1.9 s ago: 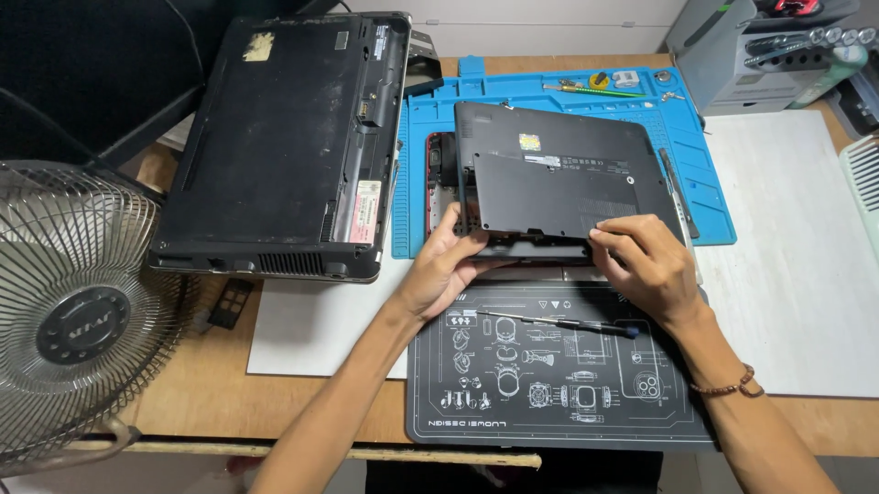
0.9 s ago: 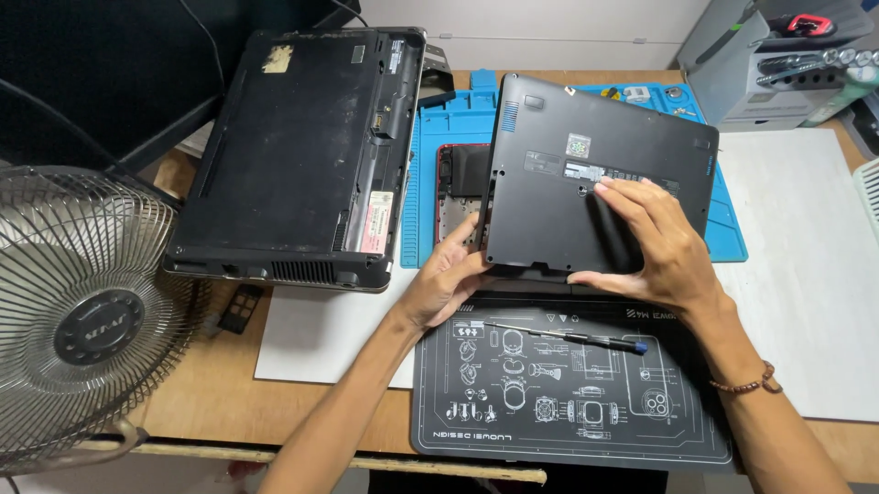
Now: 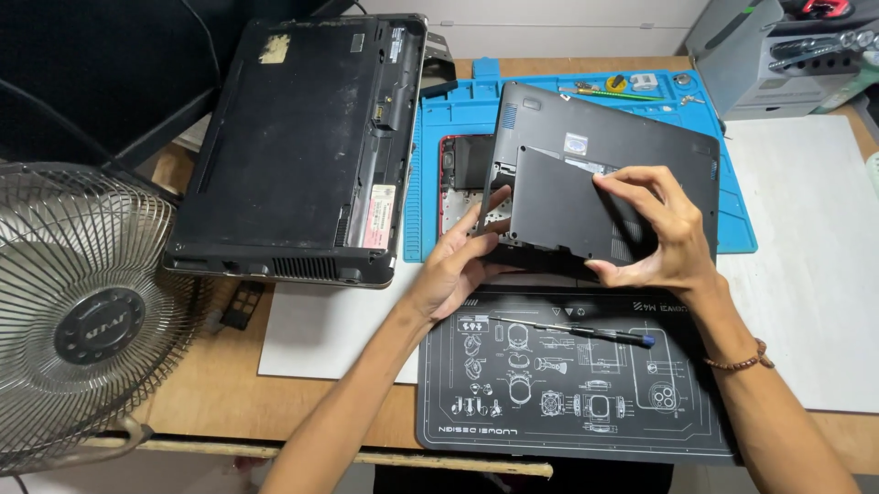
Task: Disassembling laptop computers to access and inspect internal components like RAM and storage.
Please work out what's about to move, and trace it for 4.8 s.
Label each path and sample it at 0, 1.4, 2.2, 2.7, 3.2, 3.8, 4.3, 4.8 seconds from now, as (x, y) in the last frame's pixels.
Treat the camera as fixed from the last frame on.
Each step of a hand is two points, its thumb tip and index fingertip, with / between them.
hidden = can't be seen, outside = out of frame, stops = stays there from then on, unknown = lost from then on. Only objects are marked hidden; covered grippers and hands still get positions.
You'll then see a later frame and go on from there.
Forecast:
black laptop bottom case: (602, 181) (623, 189) (607, 193) (618, 233) (617, 229) (605, 217) (615, 205) (610, 194)
black vented access panel: (588, 209) (621, 211) (599, 175) (589, 188) (593, 180) (622, 171) (661, 160) (823, 177)
left hand: (497, 237)/(507, 191) (493, 230)/(500, 185) (480, 232)/(511, 189) (564, 293)/(571, 246) (536, 278)/(536, 244) (536, 276)/(544, 244) (537, 277)/(553, 249) (533, 272)/(545, 249)
right hand: (586, 261)/(599, 180) (587, 270)/(615, 186) (587, 251)/(637, 168) (604, 212)/(661, 148) (626, 204)/(634, 182) (635, 198)/(635, 186) (677, 172)/(672, 162) (842, 171)/(858, 183)

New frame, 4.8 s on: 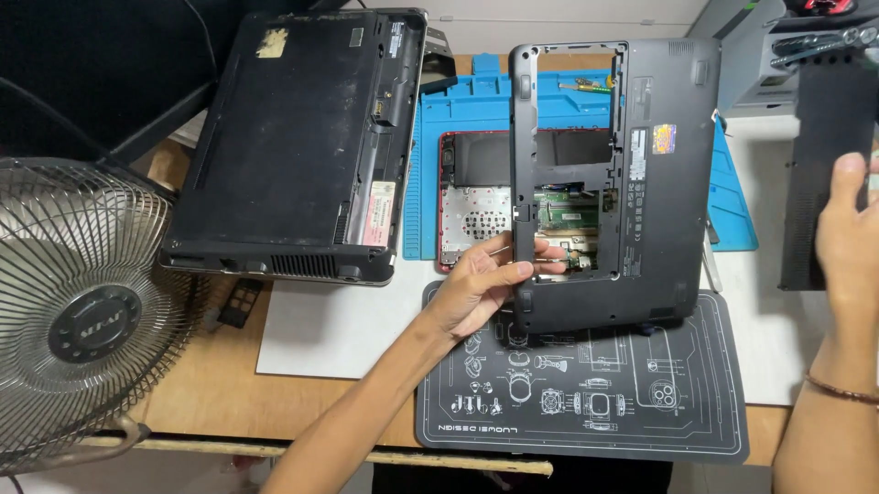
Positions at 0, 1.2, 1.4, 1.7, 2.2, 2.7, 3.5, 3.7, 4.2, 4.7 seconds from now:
black laptop bottom case: (611, 189) (594, 169) (580, 161) (609, 163) (656, 211) (607, 197) (567, 169) (563, 170) (553, 181) (554, 186)
black vented access panel: (828, 172) (795, 211) stops
left hand: (533, 268)/(546, 245) (523, 262)/(531, 238) (514, 251)/(525, 228) (529, 263)/(532, 237) (462, 202)/(505, 187) (480, 208)/(491, 194) (468, 199)/(461, 171) (466, 198)/(459, 170) (460, 198)/(454, 174) (460, 200)/(450, 170)
right hand: (844, 166)/(860, 178) (764, 209)/(715, 203) (703, 249)/(683, 219) (740, 225)/(736, 187) (802, 185)/(771, 176) (754, 184)/(731, 152) (702, 193)/(696, 173) (699, 195)/(687, 189) (713, 191)/(696, 201) (708, 195)/(693, 203)

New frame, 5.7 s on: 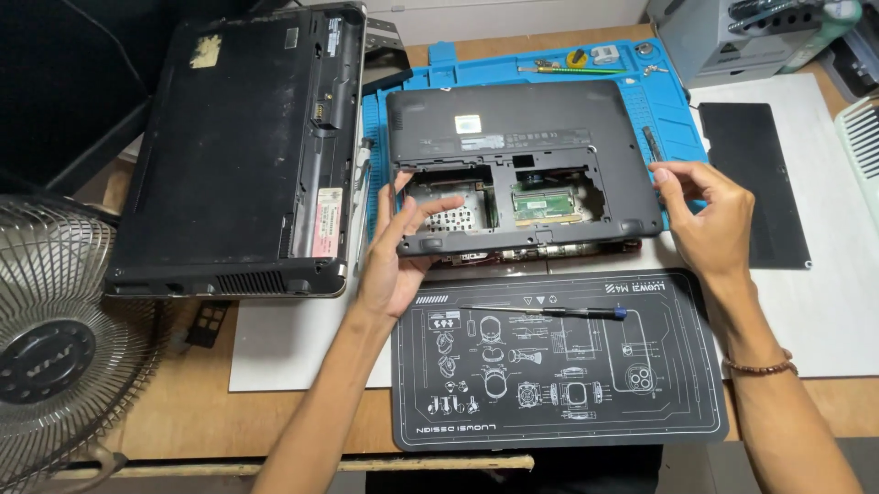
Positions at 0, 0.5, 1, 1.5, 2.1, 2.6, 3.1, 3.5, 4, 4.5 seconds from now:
black laptop bottom case: (519, 167) (521, 173) (514, 171) (517, 172) (517, 178) (518, 170) (515, 182) stops
left hand: (413, 199)/(389, 175) (427, 207)/(419, 175) (429, 211)/(413, 172) (429, 217)/(422, 178) (421, 222)/(419, 183) (418, 211)/(415, 161) (413, 217)/(410, 187) (410, 228)/(395, 187) (413, 222)/(395, 187) (408, 213)/(397, 184)
right hand: (664, 172)/(652, 170) (641, 185)/(640, 169) (631, 189)/(629, 174) (637, 186)/(634, 171) (630, 194)/(631, 178) stops

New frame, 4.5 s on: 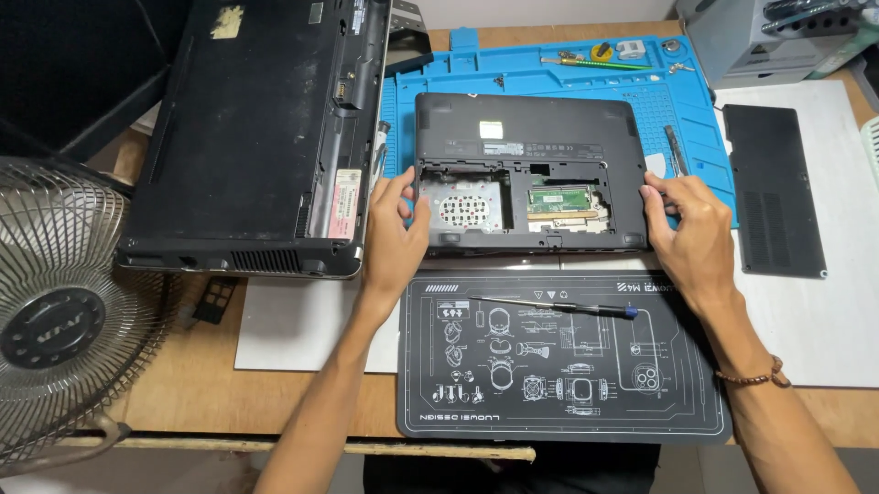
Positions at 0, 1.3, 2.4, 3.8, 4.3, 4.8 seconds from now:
red laptop body: (533, 192) (533, 192) (533, 192) (534, 187) (540, 176) (540, 173)
left hand: (421, 197)/(411, 167) (419, 210)/(413, 177) (501, 257)/(483, 224) (497, 238)/(494, 236) (503, 231)/(500, 209) (504, 231)/(500, 207)
right hand: (647, 191)/(643, 177) (647, 193)/(643, 177) (630, 196)/(644, 185) (640, 196)/(645, 173) (602, 233)/(612, 209) (615, 219)/(611, 209)

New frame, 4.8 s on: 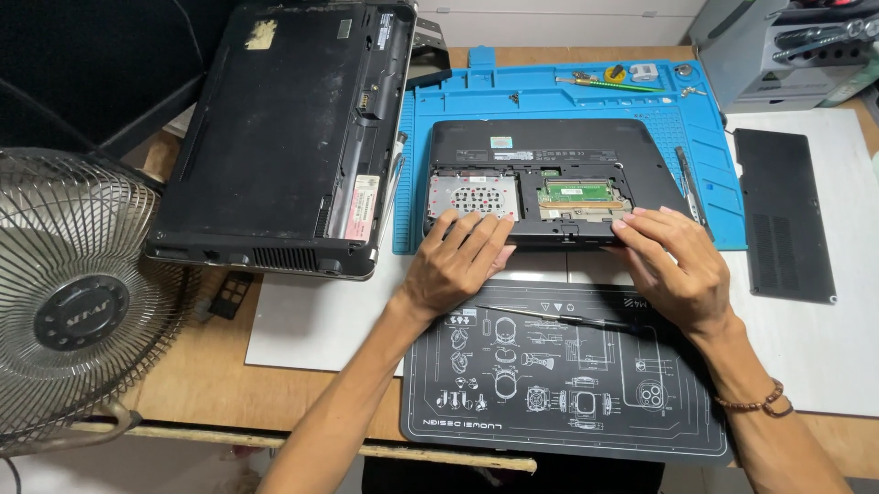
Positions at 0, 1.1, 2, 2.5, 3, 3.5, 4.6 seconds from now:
left hand: (512, 243)/(510, 220) (512, 244)/(511, 221) (509, 237)/(510, 223) (505, 230)/(503, 212) (494, 225)/(505, 213) (494, 224)/(501, 214) (511, 241)/(433, 178)
right hand: (622, 237)/(618, 226) (615, 242)/(617, 227) (618, 238)/(619, 226) (690, 227)/(665, 190) (672, 209)/(688, 164) (672, 214)/(634, 246) (670, 213)/(665, 231)

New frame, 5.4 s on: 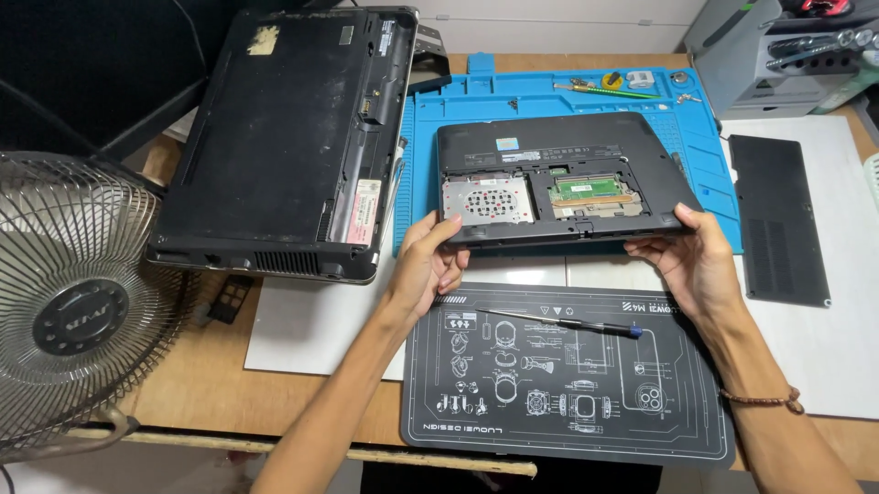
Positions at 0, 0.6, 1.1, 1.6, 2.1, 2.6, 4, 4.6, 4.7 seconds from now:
black laptop bottom case: (560, 174) (558, 179) (566, 169) (568, 165) (595, 154) (587, 161) (595, 189) stops
red laptop body: (560, 187) (559, 191) (566, 185) (569, 185) (595, 148) (587, 153) (597, 171) stops
left hand: (463, 221)/(465, 223) (450, 206)/(469, 200) (453, 215)/(437, 205) (452, 212)/(436, 199) (441, 204)/(449, 187) (445, 203)/(440, 163) (437, 201)/(442, 193) stops
right hand: (677, 209)/(670, 229) (684, 196)/(654, 205) (680, 207)/(670, 201) (685, 198)/(671, 209) (669, 210)/(676, 185) (690, 200)/(687, 186) (695, 217)/(706, 211) (700, 216)/(711, 197) (696, 227)/(709, 193)

